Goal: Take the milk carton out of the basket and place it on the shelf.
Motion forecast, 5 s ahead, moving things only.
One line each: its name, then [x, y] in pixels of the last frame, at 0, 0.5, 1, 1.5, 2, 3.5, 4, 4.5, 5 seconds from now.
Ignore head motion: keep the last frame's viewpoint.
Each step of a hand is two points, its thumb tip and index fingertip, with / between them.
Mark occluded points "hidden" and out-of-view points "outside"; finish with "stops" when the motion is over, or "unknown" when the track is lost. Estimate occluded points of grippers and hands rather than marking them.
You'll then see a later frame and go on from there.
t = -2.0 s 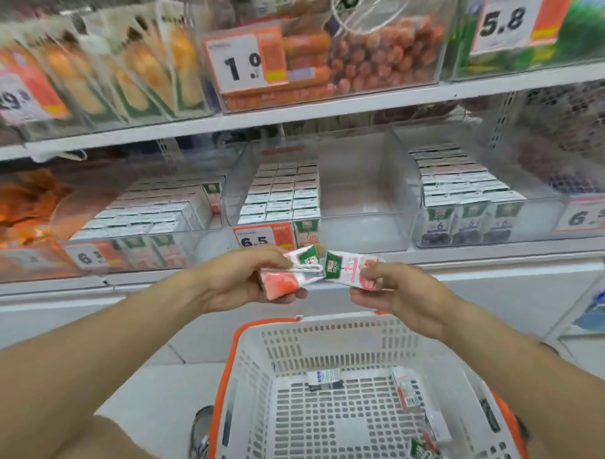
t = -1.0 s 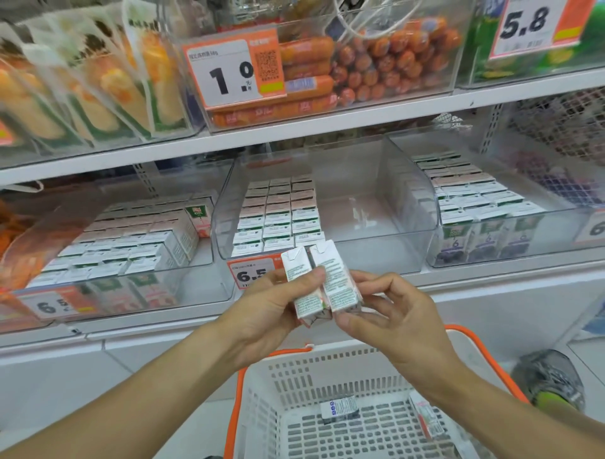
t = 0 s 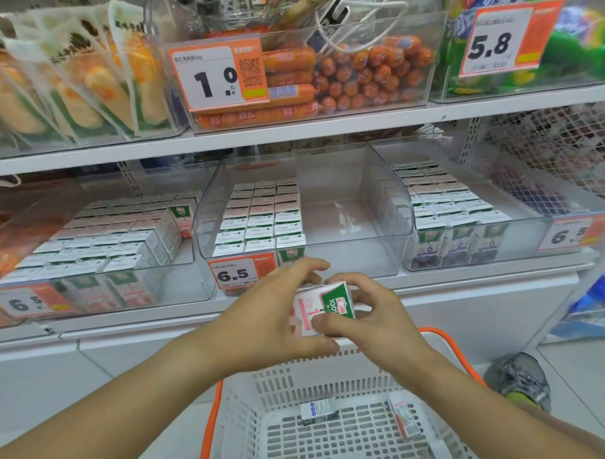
pink and white peach drink carton: [323, 309] [302, 312] [309, 333] [295, 372] [160, 278] [180, 235] stops
pink and white peach drink carton: hidden hidden hidden [304, 338] [166, 244] [186, 220] hidden hidden hidden
pink and white peach drink carton: outside outside outside outside outside outside outside outside [424, 455]
left hand: [341, 348]/[334, 260] [302, 330]/[308, 318] [315, 361]/[314, 313] [307, 383]/[303, 323] [171, 299]/[162, 228] [176, 238]/[180, 202] [166, 229]/[165, 230] [315, 444]/[313, 446] [309, 434]/[289, 403]
right hand: [313, 326]/[322, 287] [309, 322]/[320, 273] [318, 361]/[307, 290] [309, 391]/[282, 315] [277, 288]/[273, 263] [258, 260]/[260, 231] [295, 228]/[293, 220] [346, 404]/[348, 395] outside/[413, 450]

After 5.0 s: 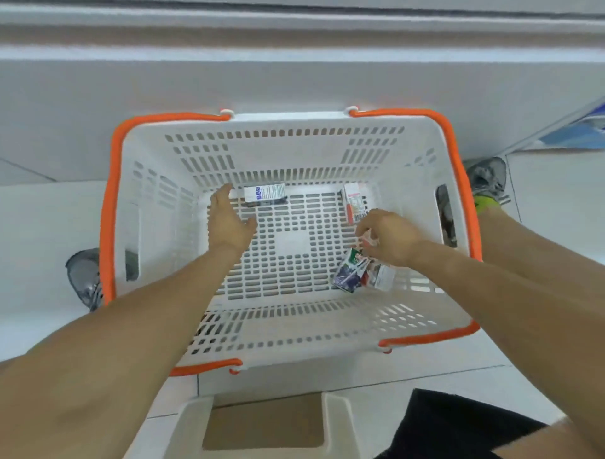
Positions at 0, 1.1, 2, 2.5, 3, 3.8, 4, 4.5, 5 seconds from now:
purple and white grape drink carton: [265, 194] [175, 109] outside hidden outside outside outside outside outside
pink and white peach drink carton: [370, 240] [353, 106] hidden hidden outside outside stops
left hand: [254, 217]/[231, 187] outside/[220, 53] unknown
right hand: [364, 248]/[359, 235] [377, 61]/[343, 61] unknown

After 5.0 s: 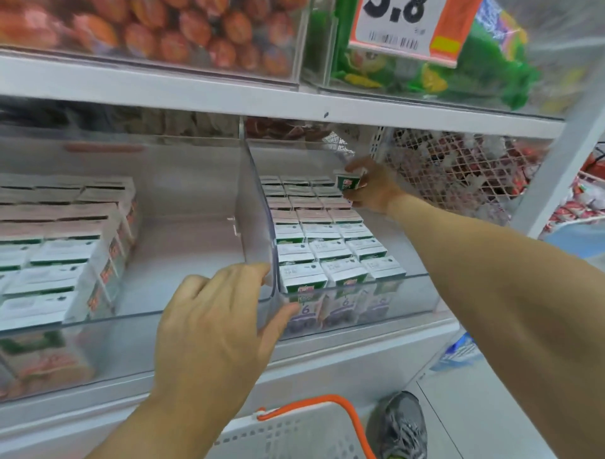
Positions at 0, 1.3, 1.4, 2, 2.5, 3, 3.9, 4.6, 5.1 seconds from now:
left hand: [293, 303]/[259, 283] outside outside outside outside outside unknown
right hand: [344, 199]/[347, 176] outside outside outside outside outside unknown

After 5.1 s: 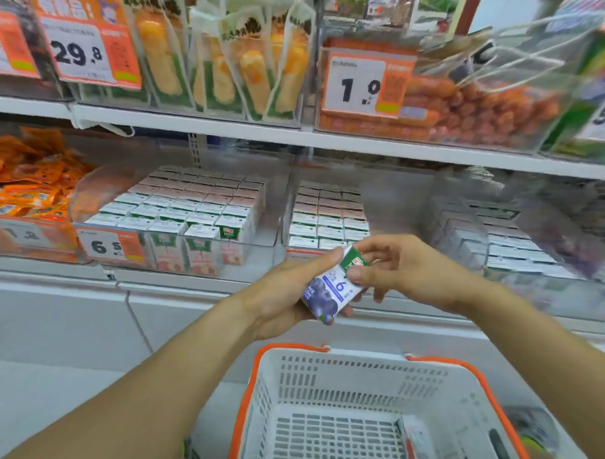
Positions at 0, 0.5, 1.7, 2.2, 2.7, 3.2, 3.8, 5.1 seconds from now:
purple and white grape drink carton: [335, 285] [568, 240] [513, 223] stops
pink and white peach drink carton: [416, 438] [416, 438] [416, 438] [414, 440] [378, 428] [296, 361] [225, 198] [218, 243]
left hand: [344, 251]/[351, 279] [453, 275]/[439, 253] [437, 280]/[436, 261] [378, 443]/[372, 435] [385, 396]/[378, 425] [331, 359]/[316, 336] [191, 234]/[195, 216] [193, 254]/[190, 220]
right hand: [350, 278]/[345, 263] [587, 255]/[588, 239] [560, 296]/[558, 291] [413, 441]/[422, 420] [375, 430]/[386, 431] [320, 374]/[317, 331] [233, 206]/[244, 179] [210, 227]/[232, 225]

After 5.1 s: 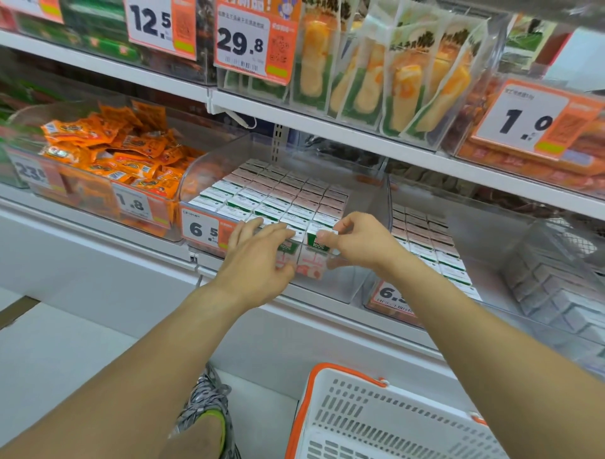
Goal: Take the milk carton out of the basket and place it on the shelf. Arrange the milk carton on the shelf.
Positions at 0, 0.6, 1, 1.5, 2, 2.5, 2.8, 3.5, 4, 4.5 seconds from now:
left hand: [294, 258]/[294, 222] [292, 255]/[291, 219] [279, 253]/[277, 217] [278, 258]/[275, 228] [284, 262]/[276, 228] [421, 286]/[388, 217] [419, 291]/[387, 220] [418, 293]/[388, 220] [599, 343]/[571, 278] outside/[599, 277]
right hand: [314, 235]/[333, 236] [303, 215]/[325, 198] [300, 192]/[325, 185] [306, 185]/[322, 183] [308, 176]/[319, 163] [422, 249]/[437, 235] [431, 233]/[447, 228] [429, 219]/[436, 211] outside outside

